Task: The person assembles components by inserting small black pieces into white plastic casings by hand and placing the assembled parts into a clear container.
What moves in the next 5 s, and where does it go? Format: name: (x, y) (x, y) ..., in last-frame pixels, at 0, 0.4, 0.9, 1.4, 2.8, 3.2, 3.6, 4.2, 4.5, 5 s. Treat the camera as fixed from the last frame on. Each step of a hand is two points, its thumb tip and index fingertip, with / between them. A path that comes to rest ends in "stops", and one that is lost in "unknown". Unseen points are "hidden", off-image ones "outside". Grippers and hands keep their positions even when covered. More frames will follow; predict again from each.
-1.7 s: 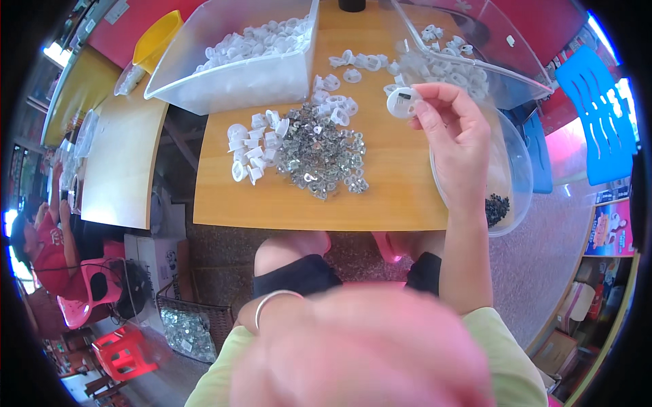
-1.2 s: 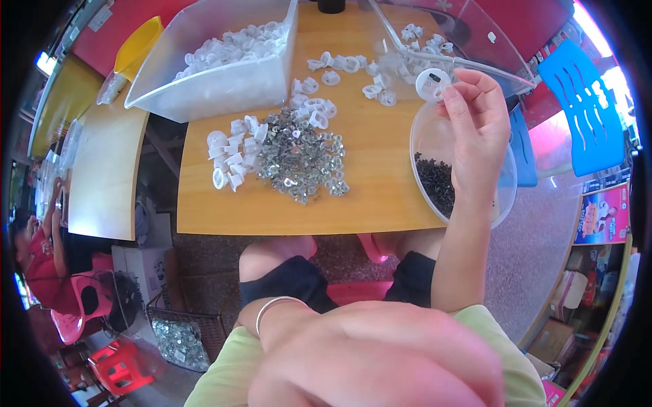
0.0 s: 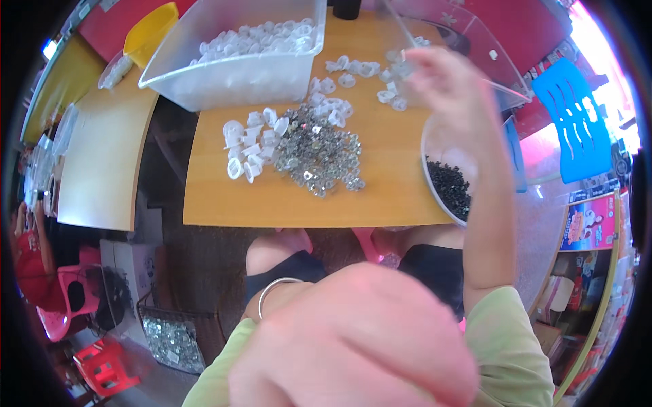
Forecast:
white plastic casing: hidden hidden hidden hidden (370, 142) (362, 134) (355, 127) (345, 117) (363, 115) (359, 118)
bunch of white plastic casings: (356, 68) (356, 68) (345, 65) (343, 88) stops
left hand: outside (235, 181)/(306, 177) (292, 88)/(323, 103) (293, 93)/(318, 101) (311, 94)/(325, 101) (395, 152)/(403, 137) (384, 155)/(390, 140) (346, 110)/(351, 98) (361, 121)/(361, 97) (356, 127)/(357, 101)
right hand: (412, 71)/(410, 49) (382, 101)/(379, 99) (366, 61)/(365, 61) (382, 88)/(377, 82) (384, 102)/(372, 90) (455, 154)/(448, 138) (446, 176)/(443, 165) (439, 171)/(438, 161) (438, 168)/(436, 158) (417, 119)/(415, 105)

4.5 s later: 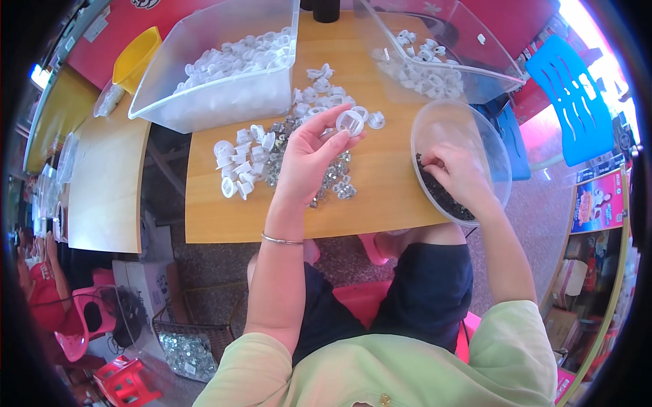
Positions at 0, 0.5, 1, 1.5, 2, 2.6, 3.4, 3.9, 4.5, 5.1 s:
white plastic casing: (349, 123) (343, 128) (328, 130) (334, 126) (335, 123) (342, 128) (343, 126) (344, 128) (342, 120) (342, 122)
small black piece: hidden hidden (369, 111) (370, 116) (374, 107) (376, 111) (353, 123) (351, 125) (346, 117) (345, 124)
left hand: (351, 128)/(350, 103) (344, 136)/(344, 109) (329, 153)/(322, 115) (315, 131)/(317, 114) (326, 132)/(331, 105) (338, 144)/(331, 112) (345, 146)/(338, 112) (351, 148)/(342, 116) (348, 138)/(336, 109) (337, 128)/(335, 117)
right hand: (437, 166)/(434, 157) (403, 122)/(400, 108) (372, 115)/(364, 100) (374, 116)/(367, 104) (381, 106)/(374, 98) (383, 110)/(377, 96) (364, 125)/(367, 114) (364, 125)/(367, 116) (356, 121)/(360, 101) (355, 126)/(350, 108)

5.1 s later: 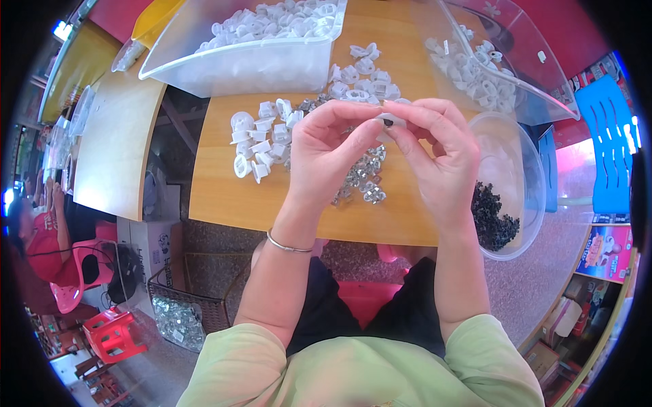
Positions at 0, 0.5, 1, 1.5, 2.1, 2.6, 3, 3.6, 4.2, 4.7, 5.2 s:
white plastic casing: (402, 106) (402, 106) (402, 106) (402, 106) (402, 106) (402, 106) (402, 106) (402, 106) (402, 106) (393, 113) (393, 138)
small black piece: (388, 122) (394, 124) (395, 127) (386, 115) (389, 115) (390, 115) (391, 116) (373, 117) hidden hidden hidden
left hand: (378, 125)/(378, 111) (382, 130)/(385, 118) (385, 130)/(388, 121) (376, 120)/(376, 109) (379, 120)/(380, 107) (386, 128)/(390, 116) (381, 122)/(379, 109) (374, 121)/(371, 106) (391, 129)/(390, 128) (397, 129)/(384, 97) (395, 124)/(407, 108)
right hand: (400, 127)/(399, 105) (400, 130)/(405, 110) (400, 133)/(405, 116) (394, 126)/(402, 101) (400, 121)/(408, 106) (403, 125)/(413, 116) (401, 124)/(404, 107) (391, 128)/(392, 107) (502, 44)/(499, 27) (405, 110)/(405, 101) (487, 174)/(486, 166)

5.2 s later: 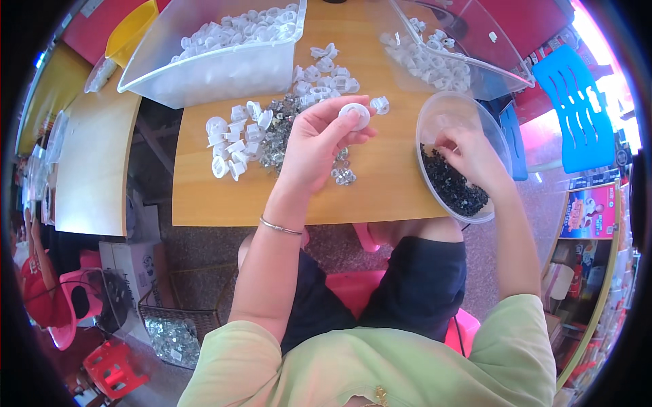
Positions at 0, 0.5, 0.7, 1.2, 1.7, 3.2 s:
white plastic casing: (354, 116) (350, 105) (352, 107) (347, 105) (343, 105) (352, 111)
small black piece: hidden hidden hidden (417, 82) (373, 95) (355, 110)
left hand: (355, 107)/(365, 94) (350, 111)/(358, 81) (350, 114)/(359, 83) (335, 109)/(352, 84) (321, 108)/(341, 89) (348, 121)/(358, 98)
right hand: (449, 146)/(447, 140) (445, 148)/(442, 142) (454, 144)/(449, 134) (422, 86)/(416, 68) (379, 98)/(372, 78) (364, 110)/(365, 102)

